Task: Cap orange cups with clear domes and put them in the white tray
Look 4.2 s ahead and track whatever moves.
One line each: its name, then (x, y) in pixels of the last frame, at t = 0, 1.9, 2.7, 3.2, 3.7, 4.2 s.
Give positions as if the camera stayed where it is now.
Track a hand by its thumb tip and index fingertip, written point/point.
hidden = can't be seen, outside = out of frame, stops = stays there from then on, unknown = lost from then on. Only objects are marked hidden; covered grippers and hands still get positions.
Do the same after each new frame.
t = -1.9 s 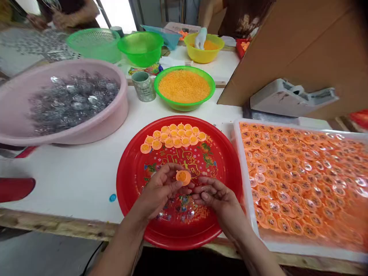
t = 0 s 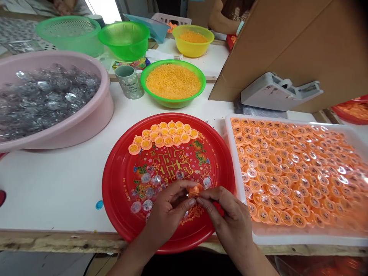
orange cup: (134, 149) (141, 144) (139, 148) (162, 187) (179, 192) (181, 193)
left hand: (197, 200)/(199, 190) (140, 148)/(137, 145) (138, 151)/(138, 147) (165, 189)/(166, 182) (183, 195)/(183, 184) (184, 198)/(186, 184)

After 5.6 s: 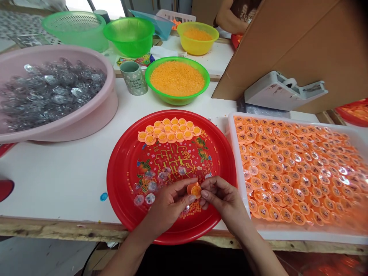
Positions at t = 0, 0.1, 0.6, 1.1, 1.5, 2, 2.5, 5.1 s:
orange cup: (195, 190) (196, 189) (198, 190) (199, 192) (197, 189) (197, 196) (195, 186) (284, 140)
clear plastic dome: (199, 192) (198, 192) (199, 194) (199, 198) (198, 195) (197, 202) (195, 191) hidden
left hand: (195, 195)/(199, 181) (197, 195)/(201, 182) (200, 196)/(201, 182) (199, 199)/(201, 183) (197, 197)/(197, 181) (199, 199)/(203, 189) (193, 187)/(192, 179) unknown
right hand: (202, 191)/(204, 189) (200, 190)/(204, 188) (202, 193)/(206, 195) (203, 198)/(206, 202) (204, 197)/(204, 198) (205, 200)/(205, 203) (200, 196)/(203, 183) (284, 134)/(286, 141)

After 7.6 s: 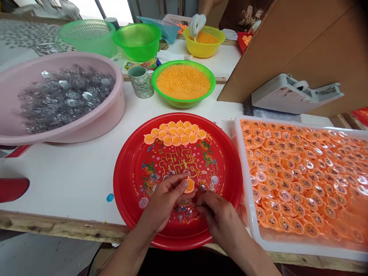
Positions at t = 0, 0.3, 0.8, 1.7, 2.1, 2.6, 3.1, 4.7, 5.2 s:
orange cup: (188, 186) (190, 187) (197, 191) (198, 191) (202, 196) (203, 193) (204, 194) hidden hidden
clear plastic dome: hidden hidden (206, 197) (213, 187) (205, 197) (203, 196) (204, 198) hidden hidden
left hand: (190, 180)/(190, 175) (191, 180)/(192, 175) (198, 185)/(200, 179) (198, 184)/(200, 180) (205, 190)/(207, 184) (205, 190)/(209, 184) (207, 200)/(210, 188) unknown
right hand: (204, 206)/(195, 208) (209, 203)/(195, 182) (209, 198)/(207, 189) (218, 190)/(213, 183) (209, 196)/(206, 195) (208, 194)/(208, 197) (212, 198)/(209, 197) outside (315, 130)/(309, 132)

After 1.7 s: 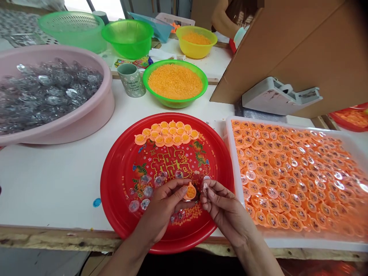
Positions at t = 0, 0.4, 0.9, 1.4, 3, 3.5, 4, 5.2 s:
orange cup: (140, 140) (140, 140) (140, 140) (140, 140) hidden hidden (162, 169) (184, 191)
clear plastic dome: (204, 188) (197, 198) (195, 198) (195, 199) hidden hidden hidden hidden
left hand: (190, 185)/(191, 181) (197, 191)/(199, 186) (196, 191)/(201, 185) (198, 201)/(202, 189) unknown
right hand: (209, 191)/(205, 184) (201, 197)/(197, 197) (200, 195)/(200, 198) (204, 199)/(201, 198) (354, 156)/(345, 163) (299, 131)/(293, 133) unknown

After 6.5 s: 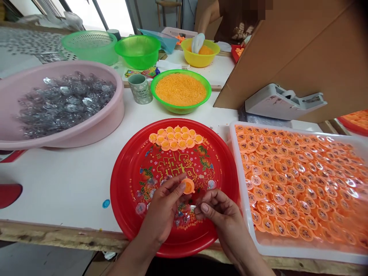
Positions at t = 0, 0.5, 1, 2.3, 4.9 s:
orange cup: (187, 186) (195, 188) (201, 191) (203, 191) hidden
clear plastic dome: (195, 208) (199, 201) (203, 195) (202, 195) hidden

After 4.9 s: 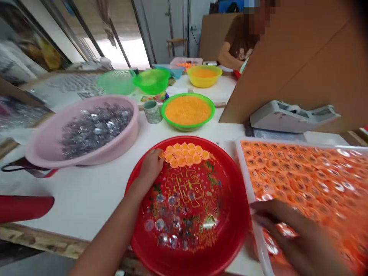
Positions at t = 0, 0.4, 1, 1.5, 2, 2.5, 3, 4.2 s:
orange cup: (163, 155) (173, 198) (191, 210) (194, 208) (202, 213) (207, 218) (208, 218) (217, 204)
left hand: (164, 159)/(167, 157) (177, 199)/(176, 192) (195, 216)/(198, 203) (196, 212)/(197, 200) (202, 214)/(207, 204) (211, 223)/(218, 208) (208, 224)/(217, 215) unknown

